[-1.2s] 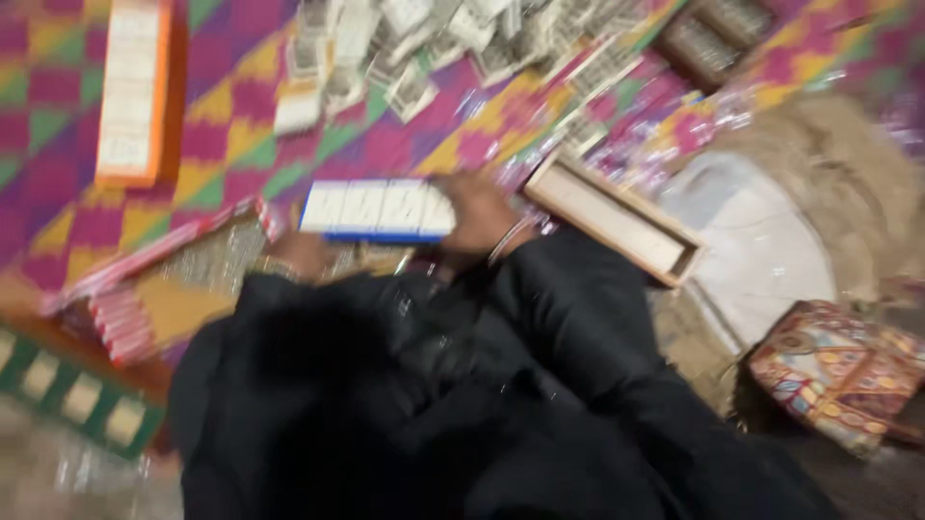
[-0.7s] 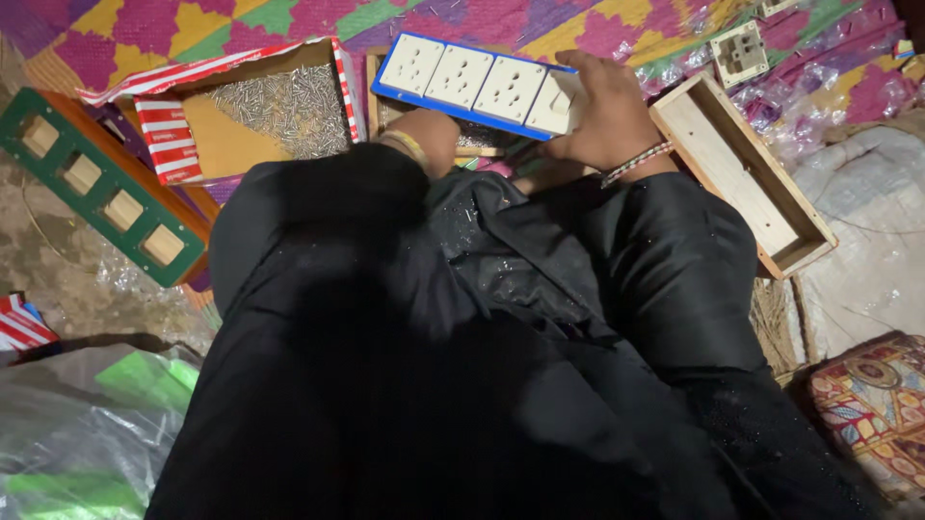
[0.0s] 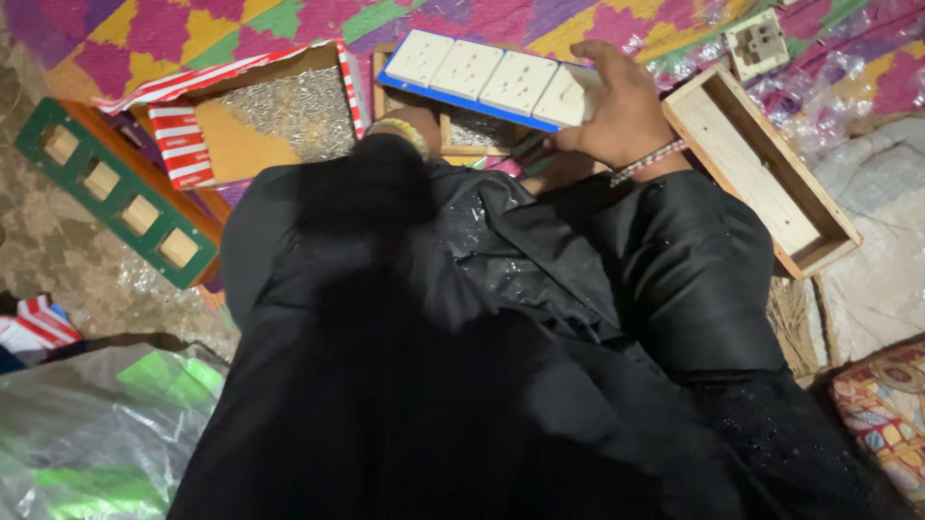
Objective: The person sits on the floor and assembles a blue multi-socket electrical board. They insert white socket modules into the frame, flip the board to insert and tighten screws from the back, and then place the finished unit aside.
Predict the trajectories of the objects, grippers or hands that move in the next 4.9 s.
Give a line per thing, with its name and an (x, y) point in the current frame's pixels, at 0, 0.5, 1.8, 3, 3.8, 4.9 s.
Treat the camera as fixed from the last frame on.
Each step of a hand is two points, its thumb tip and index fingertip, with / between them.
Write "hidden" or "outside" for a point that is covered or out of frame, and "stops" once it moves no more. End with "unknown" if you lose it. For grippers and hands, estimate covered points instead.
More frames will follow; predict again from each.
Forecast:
blue socket board with white modules: (494, 82) (500, 77) (482, 81) (474, 83) (480, 85) (488, 80)
left hand: (431, 130)/(424, 131) (304, 125)/(299, 125) (455, 81)/(451, 73) (519, 138)/(527, 107) (313, 54)/(308, 56) (378, 44)/(373, 39)
right hand: (559, 140)/(582, 50) (567, 136)/(581, 39) (544, 141)/(550, 48) (553, 147)/(549, 73) (553, 150)/(553, 58) (551, 140)/(560, 41)

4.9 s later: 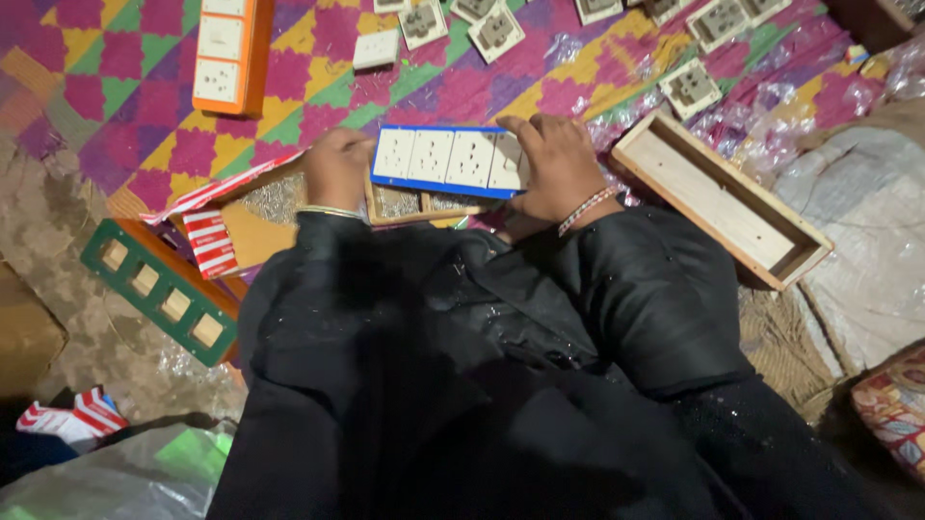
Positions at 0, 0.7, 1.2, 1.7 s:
left hand: (368, 147)/(364, 144) (495, 133)/(492, 133) (497, 159)/(503, 137) (346, 153)/(339, 143)

